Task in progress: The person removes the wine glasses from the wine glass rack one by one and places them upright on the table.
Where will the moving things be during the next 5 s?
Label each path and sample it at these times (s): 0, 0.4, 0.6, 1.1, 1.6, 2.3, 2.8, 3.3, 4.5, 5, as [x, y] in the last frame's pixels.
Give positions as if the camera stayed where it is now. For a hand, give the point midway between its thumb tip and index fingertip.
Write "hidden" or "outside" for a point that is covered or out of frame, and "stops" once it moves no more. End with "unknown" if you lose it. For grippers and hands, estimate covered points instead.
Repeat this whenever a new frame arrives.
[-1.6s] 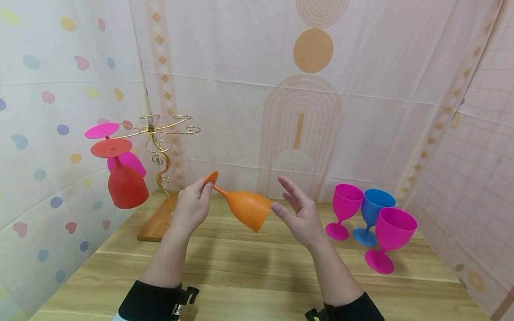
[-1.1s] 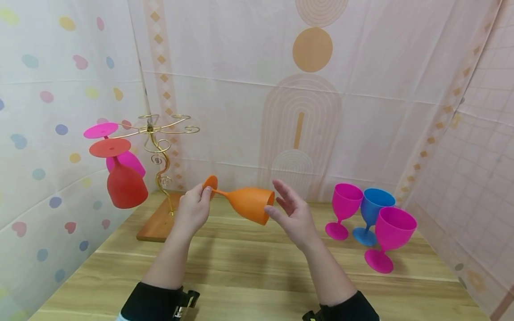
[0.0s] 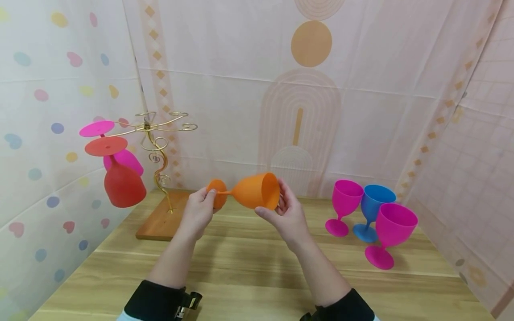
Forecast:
orange plastic wine glass: [251, 192] [253, 190] [255, 191] [257, 191] [265, 186] [281, 182] [299, 182] [310, 186] [331, 209] [337, 213]
left hand: [208, 190] [211, 192] [213, 193] [217, 195] [220, 192] [228, 191] [233, 196] [235, 203] [229, 213] [229, 215]
right hand: [257, 191] [256, 190] [258, 189] [259, 188] [266, 184] [280, 179] [294, 177] [303, 178] [321, 194] [326, 199]

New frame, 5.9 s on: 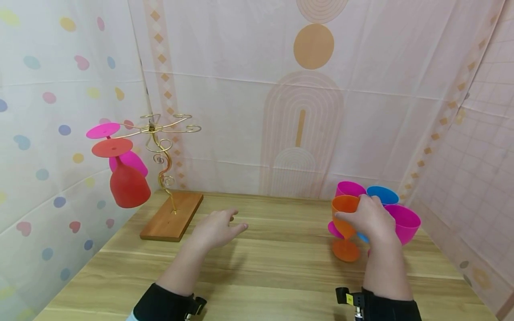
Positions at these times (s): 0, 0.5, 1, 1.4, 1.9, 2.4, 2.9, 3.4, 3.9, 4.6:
orange plastic wine glass: [346, 221] [349, 223] [353, 223] [355, 224] stops
left hand: [232, 217] [231, 217] [231, 218] [231, 218] [232, 218] [238, 213] [239, 205] [224, 195] [201, 178] [174, 154]
right hand: [334, 210] [338, 213] [344, 211] [346, 210] [338, 187] [314, 183] [298, 190] [286, 198] [283, 200] [279, 204]

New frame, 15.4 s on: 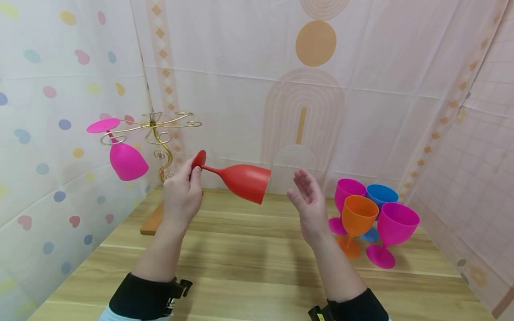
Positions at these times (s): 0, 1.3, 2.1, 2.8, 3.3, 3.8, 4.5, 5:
red plastic wine glass: [240, 180] [252, 188] [257, 189] [263, 191] [279, 179] [297, 177] [311, 179] [312, 185]
left hand: [188, 161] [201, 179] [210, 186] [218, 189] [220, 184] [225, 186] [223, 194] [221, 200]
right hand: [282, 179] [267, 185] [264, 187] [268, 186] [284, 178] [295, 174] [304, 174] [302, 179]

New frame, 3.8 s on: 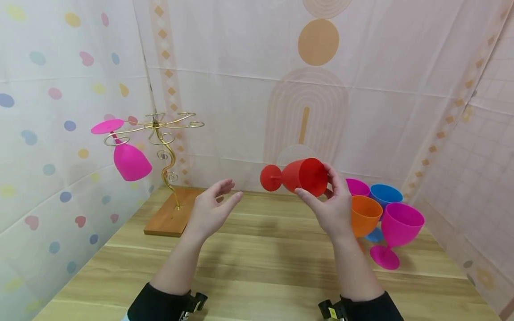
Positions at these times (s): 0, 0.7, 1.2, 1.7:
red plastic wine glass: [300, 177] [314, 179] [314, 185] [309, 191]
left hand: [227, 187] [226, 194] [223, 200] [223, 205]

